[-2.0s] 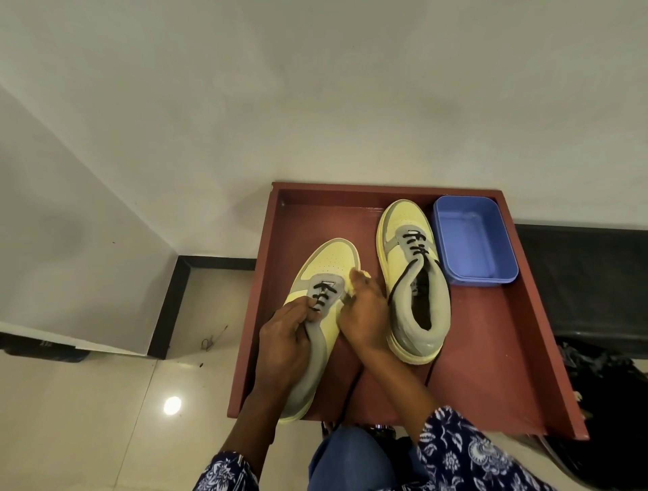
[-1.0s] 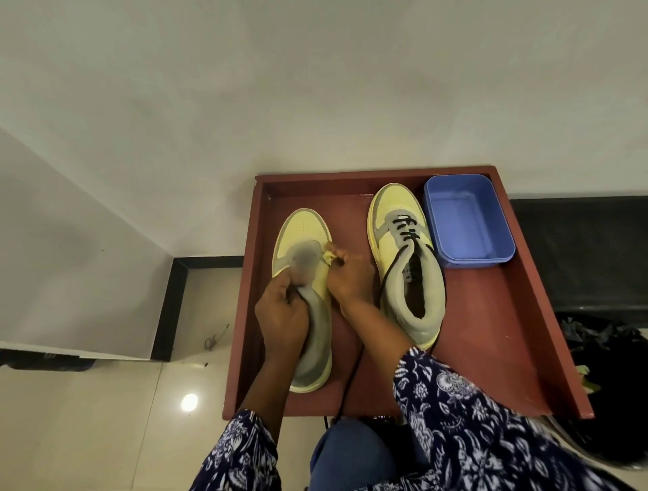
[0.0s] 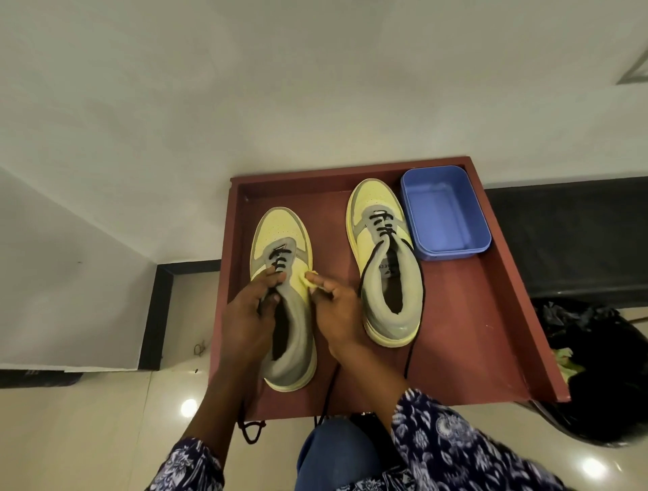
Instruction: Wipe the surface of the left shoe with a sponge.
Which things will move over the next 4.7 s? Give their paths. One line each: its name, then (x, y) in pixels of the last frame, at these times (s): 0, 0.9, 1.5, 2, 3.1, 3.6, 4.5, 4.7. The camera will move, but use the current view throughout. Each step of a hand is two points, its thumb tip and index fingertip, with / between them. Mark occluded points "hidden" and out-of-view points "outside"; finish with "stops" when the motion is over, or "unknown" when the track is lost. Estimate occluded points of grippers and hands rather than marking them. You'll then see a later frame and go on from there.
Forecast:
yellow and grey sneaker: (285, 296) (281, 295) (281, 295) (280, 296) (281, 296) (282, 298) (281, 313) (274, 316)
small yellow sponge: (311, 281) (319, 332) (313, 360) (306, 305) (308, 311) (314, 361) (334, 361) (336, 363)
left hand: (272, 294)/(281, 272) (267, 291)/(278, 274) (267, 291)/(278, 274) (265, 291)/(276, 273) (265, 290)/(278, 273) (268, 289)/(277, 273) (256, 283)/(268, 270) (256, 276)/(269, 268)
right hand: (313, 289)/(304, 273) (319, 352)/(309, 331) (307, 362)/(303, 345) (314, 311)/(302, 289) (317, 316)/(308, 297) (318, 367)/(304, 361) (341, 363)/(330, 343) (344, 364)/(331, 344)

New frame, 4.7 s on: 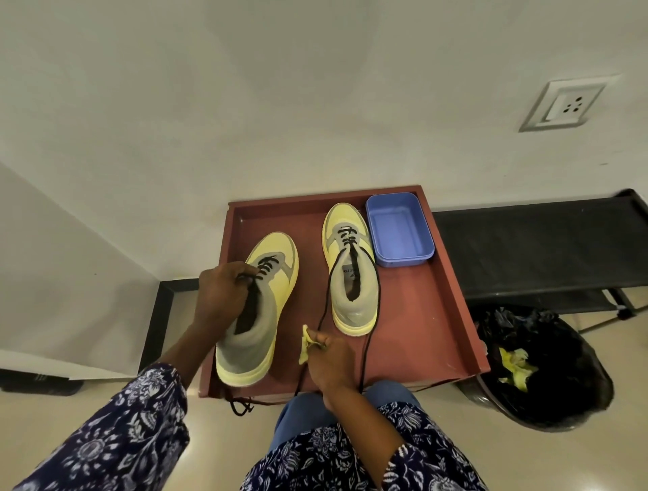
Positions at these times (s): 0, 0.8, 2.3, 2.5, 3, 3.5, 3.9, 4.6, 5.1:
yellow and grey sneaker: (257, 304) (247, 293) (277, 286) (277, 287) (277, 287) (276, 286) (274, 285) stops
small yellow sponge: (306, 343) (324, 347) (310, 332) (308, 333) (290, 352) (302, 341) (305, 308) (305, 291) (310, 318)
left hand: (244, 272)/(254, 267) (210, 302)/(234, 290) (286, 307)/(264, 299) (286, 307)/(265, 303) (286, 306)/(267, 307) (284, 304)/(264, 300) (284, 308)/(271, 306) (284, 306)/(268, 303) (283, 307)/(260, 306)
right hand: (312, 344)/(303, 329) (333, 349)/(329, 331) (309, 340)/(306, 321) (307, 341)/(303, 326) (287, 361)/(277, 359) (307, 351)/(299, 341) (313, 317)/(305, 305) (313, 305)/(302, 293) (314, 330)/(302, 315)

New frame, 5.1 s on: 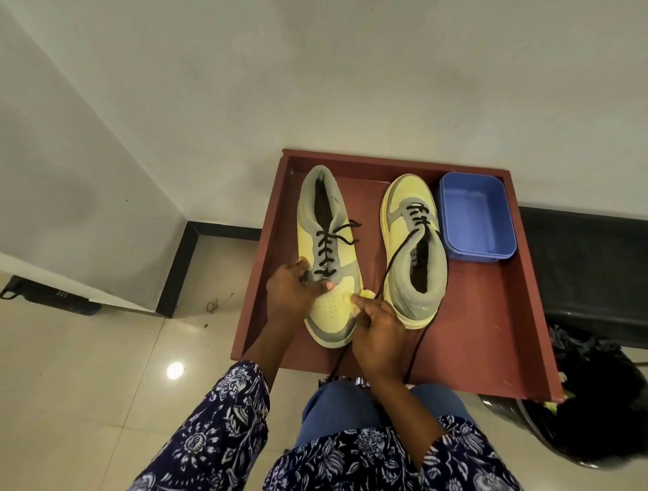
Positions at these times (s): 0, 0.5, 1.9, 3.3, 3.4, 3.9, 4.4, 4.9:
yellow and grey sneaker: (327, 254) (327, 254) (319, 268) stops
small yellow sponge: (361, 299) (357, 249) (346, 304) (350, 261) (348, 248) (342, 273) (346, 261) (363, 263)
left hand: (334, 281)/(312, 276) (332, 280)/(313, 275) (308, 290)/(296, 271) (337, 304)/(292, 276) (337, 304)/(291, 276) (336, 306)/(290, 276) (338, 304)/(290, 276) (331, 307)/(289, 271)
right hand: (364, 313)/(353, 293) (363, 258)/(355, 244) (344, 314)/(339, 299) (349, 265)/(347, 254) (350, 249)/(349, 239) (338, 283)/(332, 271) (346, 276)/(339, 264) (362, 268)/(361, 255)

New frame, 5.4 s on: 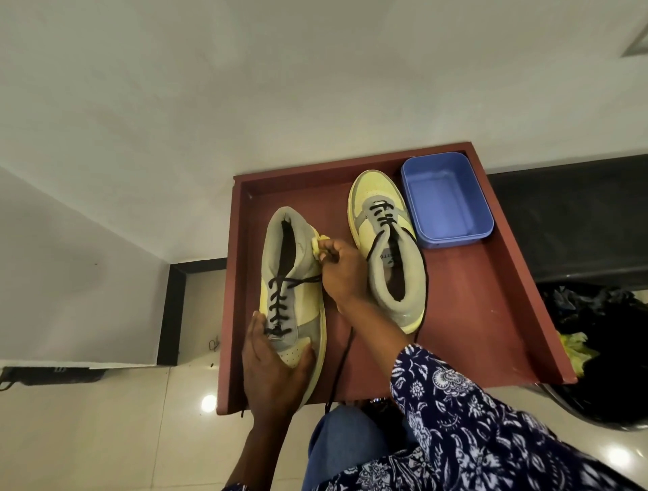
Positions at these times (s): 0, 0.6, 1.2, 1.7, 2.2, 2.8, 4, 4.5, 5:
small yellow sponge: (320, 246) (315, 303) (319, 233) (319, 268) (319, 223) (319, 244) (314, 220) (315, 237) (313, 260)
right hand: (325, 256)/(317, 245) (323, 310)/(312, 298) (322, 237)/(317, 225) (323, 276)/(316, 258) (318, 224)/(312, 213) (320, 251)/(314, 239) (321, 224)/(308, 216) (316, 245)/(310, 230) (316, 270)/(309, 258)

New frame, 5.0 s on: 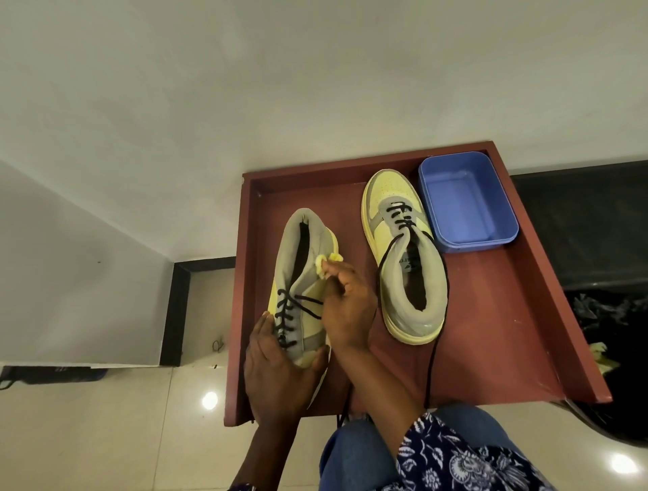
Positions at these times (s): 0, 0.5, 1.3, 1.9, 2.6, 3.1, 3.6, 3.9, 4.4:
yellow and grey sneaker: (301, 303) (302, 302) (301, 303) (303, 316) (324, 265) (327, 251) (318, 270) (320, 271) (314, 274)
small yellow sponge: (327, 263) (329, 220) (334, 288) (342, 332) (385, 352) (401, 365) (393, 380) (385, 376) (353, 333)
left hand: (326, 345)/(272, 317) (327, 351)/(272, 319) (328, 348)/(270, 316) (275, 289)/(283, 302) (295, 226)/(293, 230) (291, 209)/(320, 193) (293, 288)/(320, 272) (324, 266)/(339, 253) (327, 349)/(326, 308)
right hand: (330, 275)/(323, 261) (337, 224)/(322, 215) (339, 298)/(329, 277) (350, 337)/(336, 317) (395, 362)/(378, 335) (412, 372)/(392, 349) (410, 384)/(385, 365) (393, 384)/(375, 360) (343, 346)/(348, 322)

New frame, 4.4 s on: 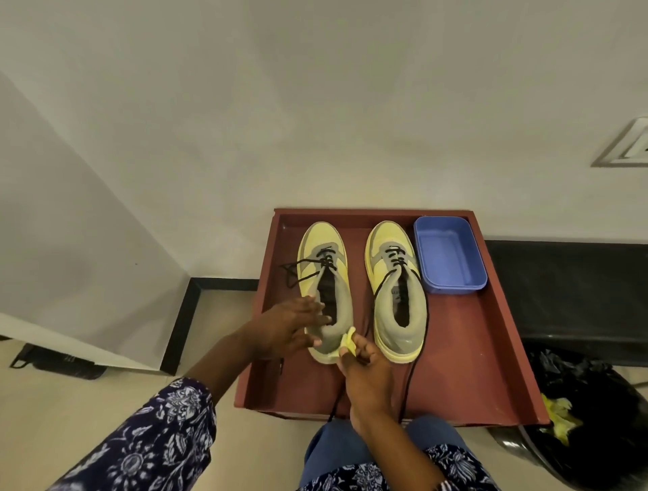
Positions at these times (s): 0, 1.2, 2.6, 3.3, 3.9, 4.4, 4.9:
small yellow sponge: (348, 342) (358, 323) (345, 337) (338, 332) (342, 329) (346, 326) (355, 354)
left hand: (328, 345)/(329, 319) (343, 312)/(342, 318) (344, 310)/(337, 323) (344, 309)/(341, 321) (345, 310)/(340, 322) (344, 310)/(340, 323) (334, 326)/(334, 309)
right hand: (339, 352)/(345, 333) (356, 325)/(361, 318) (339, 343)/(335, 347) (327, 357)/(324, 352) (331, 339)/(330, 342) (350, 342)/(342, 330) (358, 362)/(351, 351)

